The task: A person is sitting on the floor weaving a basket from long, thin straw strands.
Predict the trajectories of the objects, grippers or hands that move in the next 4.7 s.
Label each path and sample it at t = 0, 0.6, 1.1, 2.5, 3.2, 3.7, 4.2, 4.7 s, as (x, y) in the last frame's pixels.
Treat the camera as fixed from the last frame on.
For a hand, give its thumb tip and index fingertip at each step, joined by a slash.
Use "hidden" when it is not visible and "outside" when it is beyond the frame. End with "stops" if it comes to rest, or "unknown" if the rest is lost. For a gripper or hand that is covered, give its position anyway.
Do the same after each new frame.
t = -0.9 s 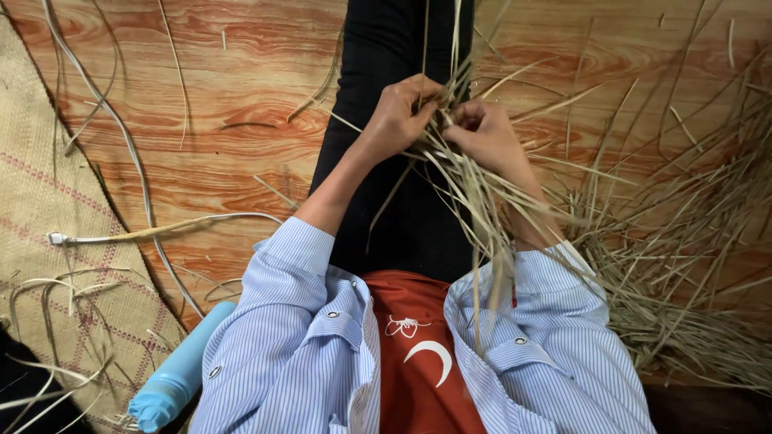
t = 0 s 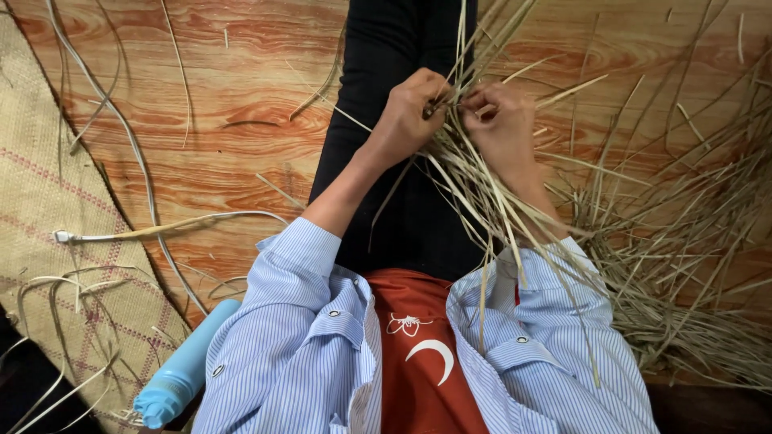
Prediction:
left hand: (441, 113)/(451, 99) (445, 109)/(454, 90) (430, 109)/(445, 96) (443, 103)/(450, 91) (444, 107)/(442, 105) stops
right hand: (466, 111)/(463, 112) (464, 105)/(462, 96) (462, 106)/(461, 98) (461, 107)/(459, 97) (456, 115)/(458, 106) (457, 113)/(455, 102) (453, 119)/(451, 100) (450, 120)/(453, 98)

